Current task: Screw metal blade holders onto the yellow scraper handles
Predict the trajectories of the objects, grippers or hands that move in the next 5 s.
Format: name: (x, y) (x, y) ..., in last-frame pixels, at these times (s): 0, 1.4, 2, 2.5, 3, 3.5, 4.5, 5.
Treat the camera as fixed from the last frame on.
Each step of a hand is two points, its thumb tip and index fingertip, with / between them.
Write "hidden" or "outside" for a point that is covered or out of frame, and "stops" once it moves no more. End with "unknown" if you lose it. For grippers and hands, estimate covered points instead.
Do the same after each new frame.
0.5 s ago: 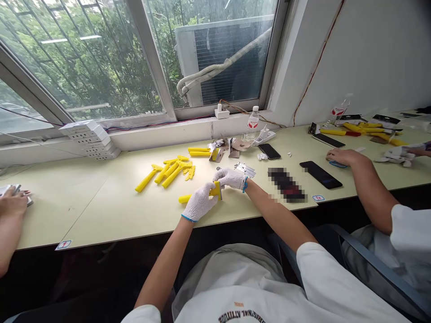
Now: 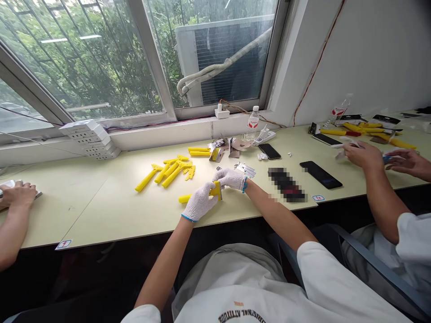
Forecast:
right hand: (366, 139)/(366, 155) (213, 181)/(215, 183) (223, 175)/(229, 183) (215, 183)/(214, 183) (217, 180)/(224, 190) (219, 180)/(224, 186) (215, 184)/(222, 186) (221, 185)/(228, 191)

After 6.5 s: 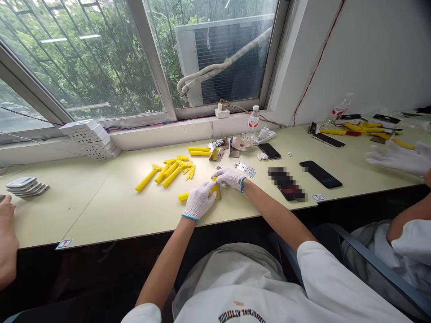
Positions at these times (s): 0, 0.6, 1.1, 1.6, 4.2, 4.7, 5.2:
left hand: (213, 193)/(217, 183) (208, 194)/(216, 182) (205, 190)/(211, 181) (205, 189)/(209, 179) (207, 187)/(205, 186) stops

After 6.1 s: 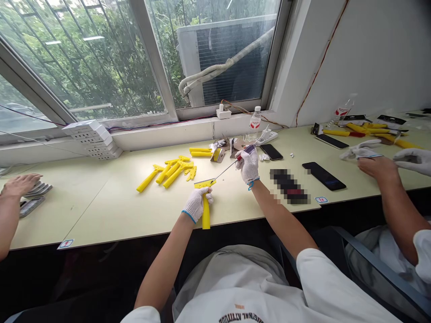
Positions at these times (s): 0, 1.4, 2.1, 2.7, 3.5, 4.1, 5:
red and purple screwdriver: (236, 161) (237, 170) (237, 177) (237, 178) (236, 184) (238, 180) (241, 179)
left hand: (210, 189)/(209, 188) (213, 191)/(211, 191) (216, 193)/(215, 195) (216, 194)/(215, 195) (214, 194)/(213, 196) (216, 196)/(214, 196) (217, 196)/(216, 198)
right hand: (403, 130)/(376, 137) (242, 169)/(246, 160) (247, 177)/(241, 163) (244, 176)/(242, 167) (245, 186)/(240, 184) (245, 182)/(240, 173) (251, 180)/(243, 170)

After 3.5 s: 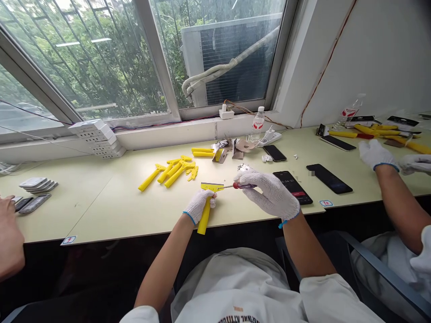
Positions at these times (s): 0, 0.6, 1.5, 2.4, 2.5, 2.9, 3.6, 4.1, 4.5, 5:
right hand: (245, 187)/(240, 185) (245, 184)/(241, 174) (252, 181)/(244, 172) (253, 184)/(247, 178) (253, 185)/(247, 180) (250, 188)/(246, 184) (247, 180)/(249, 172) (250, 185)/(244, 178) (249, 181)/(244, 173) (246, 181)/(248, 173)

